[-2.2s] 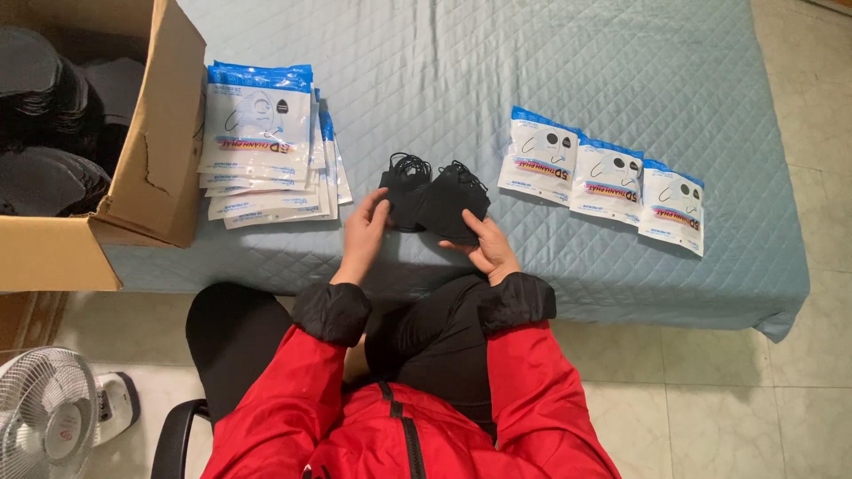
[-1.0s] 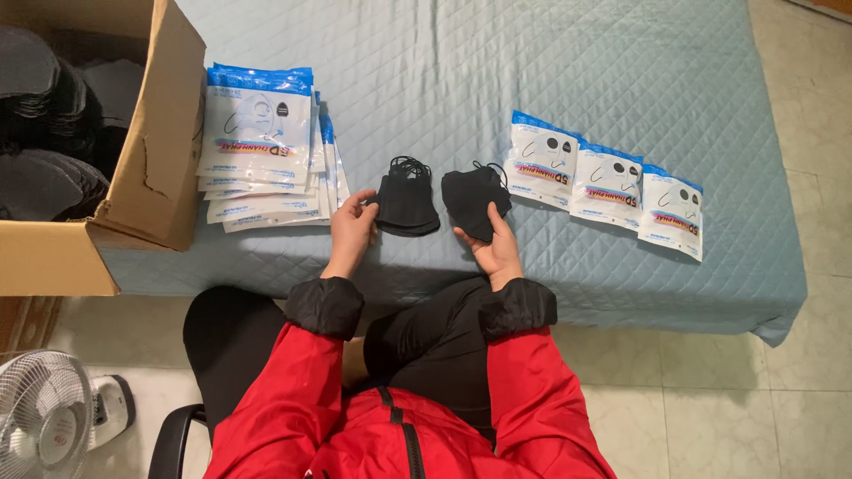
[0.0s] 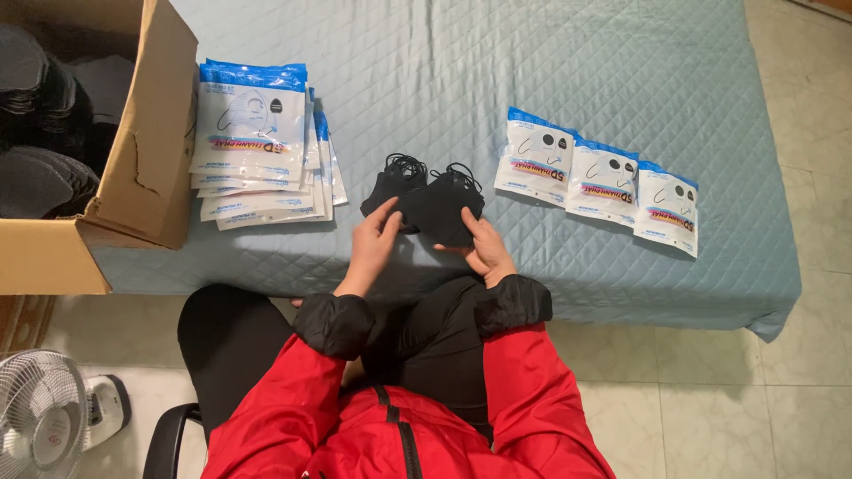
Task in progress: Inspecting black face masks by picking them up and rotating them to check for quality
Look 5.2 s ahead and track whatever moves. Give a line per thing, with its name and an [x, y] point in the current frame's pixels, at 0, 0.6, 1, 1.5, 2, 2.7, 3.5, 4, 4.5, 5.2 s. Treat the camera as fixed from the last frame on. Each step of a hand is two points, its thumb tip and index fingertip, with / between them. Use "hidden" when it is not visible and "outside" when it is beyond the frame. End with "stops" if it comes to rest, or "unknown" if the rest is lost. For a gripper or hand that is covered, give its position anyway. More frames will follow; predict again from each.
stack of black face masks: [449, 209] [448, 213] [471, 199] [464, 200] [456, 207] [445, 211] [476, 198] [468, 199] [459, 202] [450, 208]
black face mask: [446, 208] [440, 209] [404, 185] [400, 197] [398, 200] [390, 189] hidden hidden hidden hidden
black face mask: hidden hidden [471, 199] [464, 200] [456, 205] [442, 209] [409, 178] [401, 198] [400, 201] [392, 191]
black face mask: hidden hidden hidden hidden hidden hidden [477, 197] [468, 197] [458, 202] [448, 205]
left hand: [395, 214]/[395, 197] [404, 217]/[404, 216] [377, 198]/[373, 191] [372, 209]/[369, 191] [373, 209]/[366, 192] [409, 212]/[402, 192] [376, 191]/[373, 184] [371, 205]/[370, 190] [370, 207]/[371, 194] [412, 219]/[407, 194]
right hand: [464, 208]/[447, 209] [460, 209]/[447, 207] [484, 200]/[471, 200] [480, 201]/[466, 202] [477, 203]/[456, 203] [459, 211]/[445, 208] [490, 197]/[475, 197] [487, 197]/[470, 199] [478, 202]/[462, 203] [461, 209]/[449, 205]

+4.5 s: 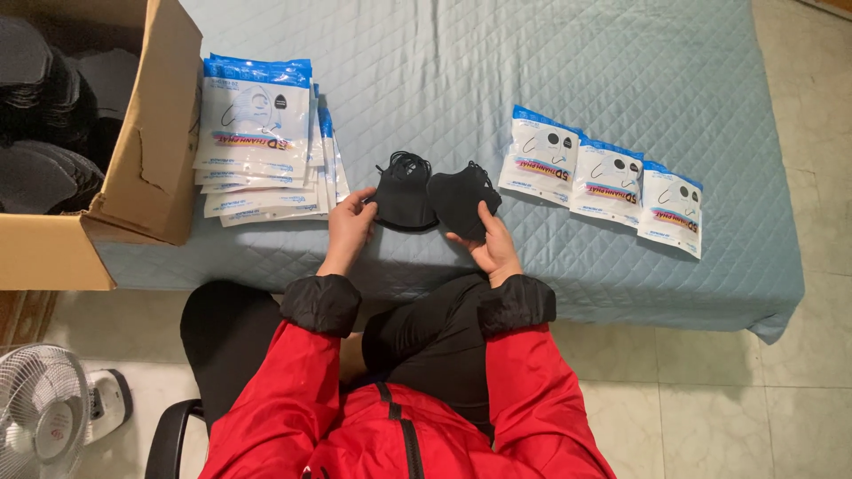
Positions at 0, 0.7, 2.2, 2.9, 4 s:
black face mask: [462, 201] [452, 204] [401, 194] [406, 188] [406, 188]
black face mask: hidden hidden [468, 196] [465, 201] [450, 201]
left hand: [373, 205]/[373, 191] [414, 217]/[410, 191] [375, 206]/[373, 187] [416, 203]/[407, 172] [420, 213]/[421, 209]
right hand: [481, 201]/[465, 201] [463, 208]/[451, 204] [487, 198]/[473, 197] [488, 198]/[471, 198] [468, 205]/[458, 199]

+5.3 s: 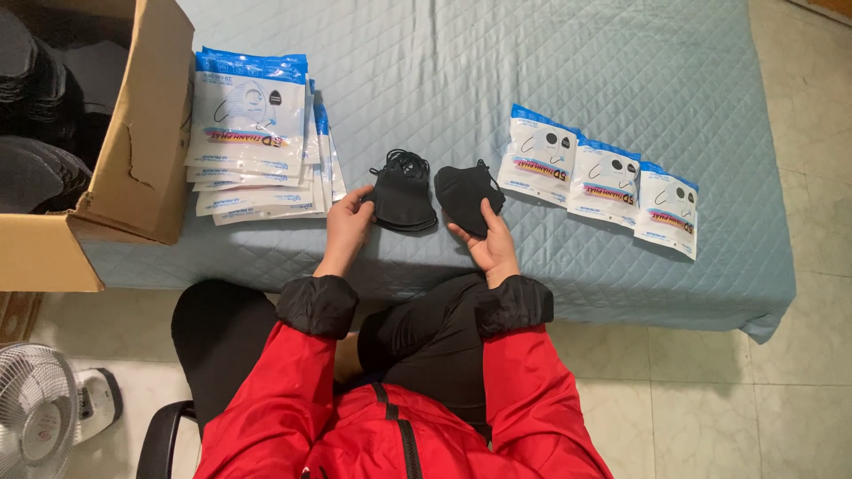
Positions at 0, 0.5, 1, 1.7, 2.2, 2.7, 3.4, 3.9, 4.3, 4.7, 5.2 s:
stack of black face masks: [467, 198] [455, 202] [449, 207] [472, 199] [471, 197] [467, 199] [461, 201] [454, 205] [454, 209] [477, 197] [473, 197]
black face mask: [467, 198] [458, 204] [449, 207] [427, 182] [403, 194] [403, 197] [408, 191] [408, 191] [408, 191] hidden hidden
black face mask: hidden hidden hidden hidden [472, 197] [470, 199] [468, 202] [458, 206] [449, 205] [405, 189] [399, 196]
left hand: [369, 204]/[373, 188] [369, 203]/[365, 185] [409, 213]/[406, 190] [386, 190]/[385, 184] [368, 202]/[371, 189] [370, 205]/[370, 190] [418, 216]/[407, 187] [425, 208]/[414, 186] [405, 204]/[405, 197] [369, 195]/[368, 190] [367, 205]/[365, 188]
right hand: [484, 197]/[472, 198] [472, 203]/[461, 199] [456, 210]/[447, 203] [481, 198]/[467, 197] [489, 197]/[475, 197] [487, 198]/[472, 196] [489, 196]/[465, 198] [464, 205]/[452, 201] [474, 202]/[460, 201] [491, 195]/[478, 195] [496, 193]/[474, 193]

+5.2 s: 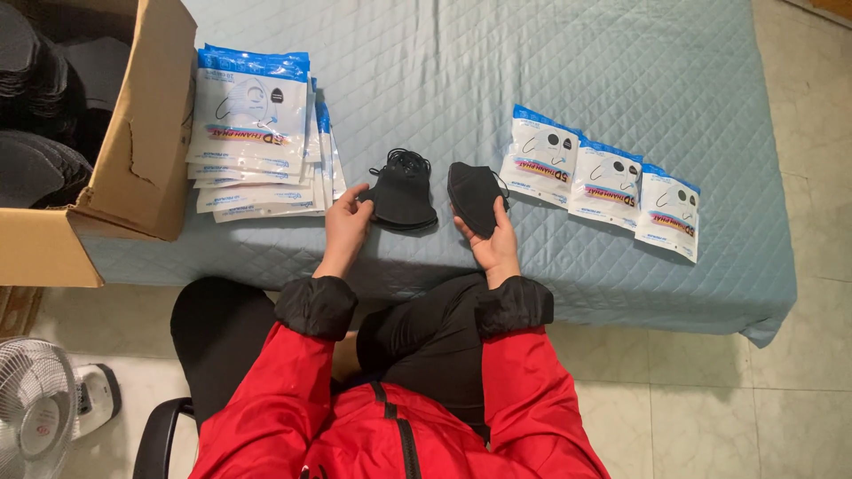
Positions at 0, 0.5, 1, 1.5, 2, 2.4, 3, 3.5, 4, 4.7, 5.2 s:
stack of black face masks: [475, 197] [472, 198] [460, 202] [452, 206] [450, 210] [473, 199] [472, 198] [464, 197] [451, 197] [455, 198] [475, 200]
black face mask: [475, 197] [472, 198] [460, 202] [449, 205] [440, 205] [410, 179] [401, 199] stops
black face mask: hidden hidden hidden hidden hidden [473, 199] [472, 198] [464, 197] [451, 197] [455, 198] [475, 200]
left hand: [369, 204]/[368, 187] [394, 208]/[394, 186] [428, 230]/[417, 192] [423, 211]/[416, 181] [407, 207]/[407, 201] [378, 185]/[376, 179] [366, 204]/[369, 192] [400, 233]/[384, 181] [407, 232]/[392, 173] [410, 232]/[393, 179] [408, 234]/[378, 176]
right hand: [498, 193]/[476, 194] [498, 195]/[473, 194] [493, 196]/[464, 197] [471, 202]/[452, 203] [473, 200]/[457, 202] [492, 195]/[475, 196] [493, 195]/[477, 196] [487, 193]/[467, 187] [474, 196]/[458, 188] [476, 196]/[460, 191] [497, 197]/[481, 191]

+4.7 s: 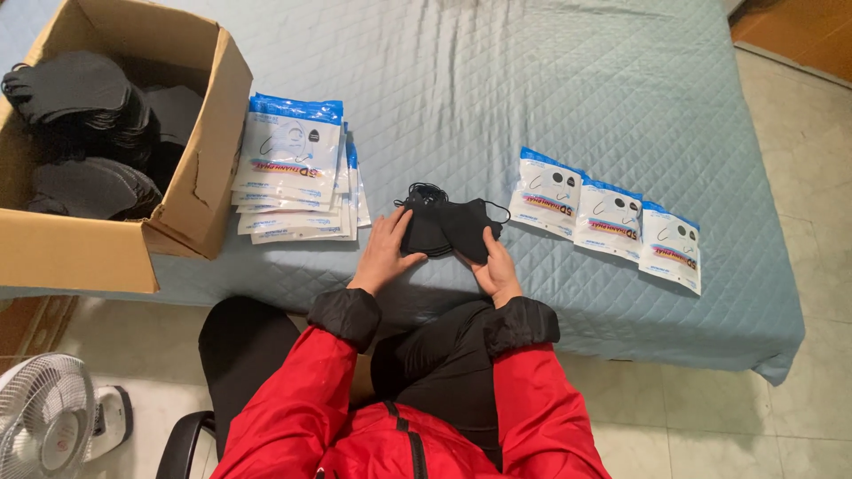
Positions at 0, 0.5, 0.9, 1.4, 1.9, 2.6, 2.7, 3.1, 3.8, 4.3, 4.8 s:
stack of black face masks: [467, 229] [486, 230] [484, 234] [484, 243] [482, 249] [484, 251] [485, 251] [484, 253] [479, 248] stops
black face mask: [467, 229] [491, 236] [494, 243] [495, 256] [495, 265] [506, 271] [509, 272] [516, 275] [512, 267] [510, 267] [499, 269]
left hand: [425, 259]/[411, 210] [424, 260]/[398, 206] [405, 323]/[396, 277] [378, 351]/[356, 350] [361, 324]/[356, 325] [327, 323]/[324, 320] [324, 330]/[321, 326] [334, 338]/[331, 332] [338, 356]/[335, 346] [428, 322]/[421, 313] [383, 340]/[377, 332]
right hand: [487, 227]/[471, 223] [506, 228]/[491, 223] [504, 234]/[491, 230] [504, 242]/[491, 238] [503, 246]/[490, 244] [503, 249]/[488, 246] [503, 250]/[487, 247] [502, 252]/[489, 251] [495, 246]/[480, 246] [496, 244]/[478, 241] [506, 247]/[480, 244]

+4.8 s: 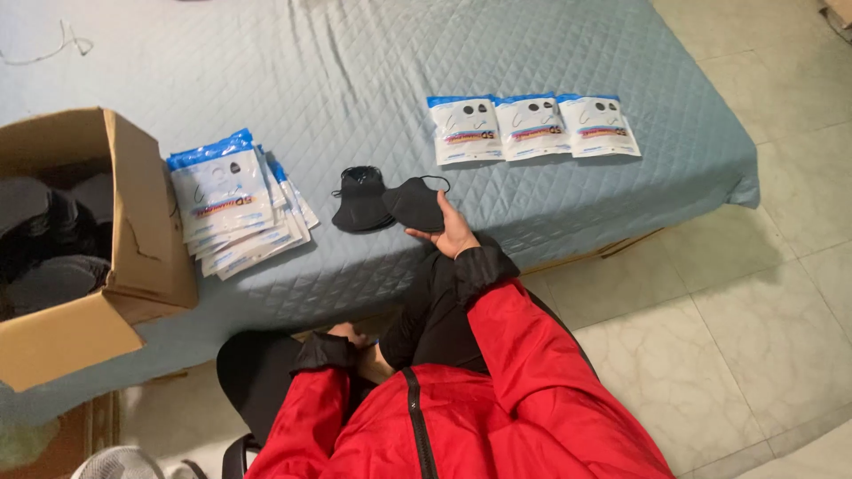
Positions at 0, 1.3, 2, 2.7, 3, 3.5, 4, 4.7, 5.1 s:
stack of black face masks: [414, 205] [407, 215] [422, 194] [401, 201] [403, 199] [397, 206] [399, 208] [420, 187] [421, 187]
black face mask: [414, 205] [368, 203] [340, 197] [318, 186] [318, 186] [318, 186] [318, 186] hidden hidden
black face mask: hidden hidden [422, 194] [401, 201] [403, 199] [393, 205] [393, 206] [352, 186] [360, 211]
left hand: [377, 321]/[371, 319] [367, 221]/[364, 218] [345, 225]/[340, 210] [374, 239]/[337, 192] [374, 237]/[343, 196] [380, 223]/[357, 194] [376, 217]/[367, 207] [329, 203]/[326, 195] [337, 230]/[328, 219]
right hand: [436, 190]/[415, 199] [425, 201]/[411, 207] [441, 185]/[426, 188] [417, 189]/[404, 188] [422, 188]/[409, 188] [415, 191]/[401, 199] [413, 199]/[402, 204] [441, 177]/[425, 183] [445, 176]/[428, 184]

